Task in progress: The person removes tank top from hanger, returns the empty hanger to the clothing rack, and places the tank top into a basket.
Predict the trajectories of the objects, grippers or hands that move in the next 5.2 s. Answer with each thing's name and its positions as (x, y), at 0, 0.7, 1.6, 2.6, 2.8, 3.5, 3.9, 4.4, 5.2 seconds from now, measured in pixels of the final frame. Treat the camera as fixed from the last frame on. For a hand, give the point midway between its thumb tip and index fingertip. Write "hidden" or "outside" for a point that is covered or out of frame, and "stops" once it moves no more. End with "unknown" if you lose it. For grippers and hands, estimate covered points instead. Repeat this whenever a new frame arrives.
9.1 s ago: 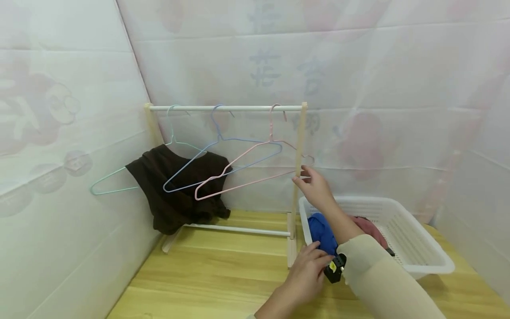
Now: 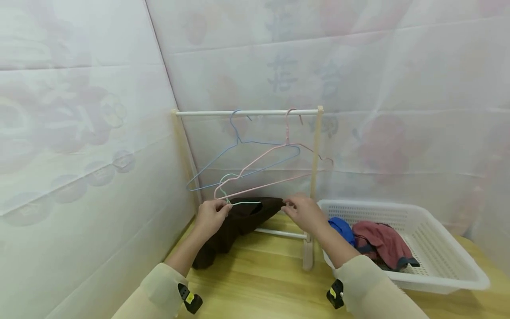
mint green hanger: (233, 212) (232, 212) (229, 209) (224, 207) (225, 207) (225, 207) (223, 207) (225, 207) (230, 204)
left hand: (233, 211) (236, 212) (230, 207) (224, 206) (224, 206) (223, 206) (222, 206) (226, 206) (229, 201)
right hand: (286, 207) (269, 210) (286, 207) (291, 204) (293, 205) (290, 207) (287, 207) (280, 213) (270, 225)

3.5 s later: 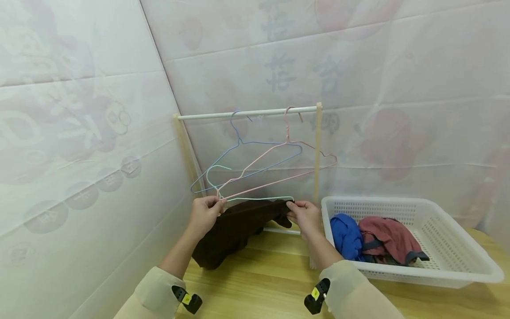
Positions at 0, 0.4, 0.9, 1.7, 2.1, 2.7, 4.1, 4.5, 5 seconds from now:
dark brown tank top: (234, 228) (234, 228) (236, 230) (237, 231) (240, 232) (244, 231) (247, 239) (248, 245) (245, 245)
mint green hanger: (228, 208) (227, 207) (228, 208) (233, 204) (238, 204) (244, 204) (247, 192) (244, 187) (244, 173)
left hand: (227, 207) (225, 207) (229, 206) (232, 201) (239, 200) (245, 200) (247, 186) (243, 182) (241, 166)
right hand: (294, 205) (291, 206) (284, 212) (275, 224) (264, 222) (237, 232) (225, 273) (242, 280) (258, 276)

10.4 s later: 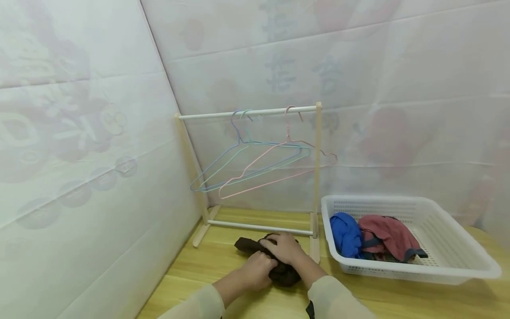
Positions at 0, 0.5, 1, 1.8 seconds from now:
dark brown tank top: (276, 260) (281, 252) (293, 265) hidden
left hand: (276, 278) (285, 261) (296, 248) unknown
right hand: (268, 241) (277, 236) (284, 236) unknown

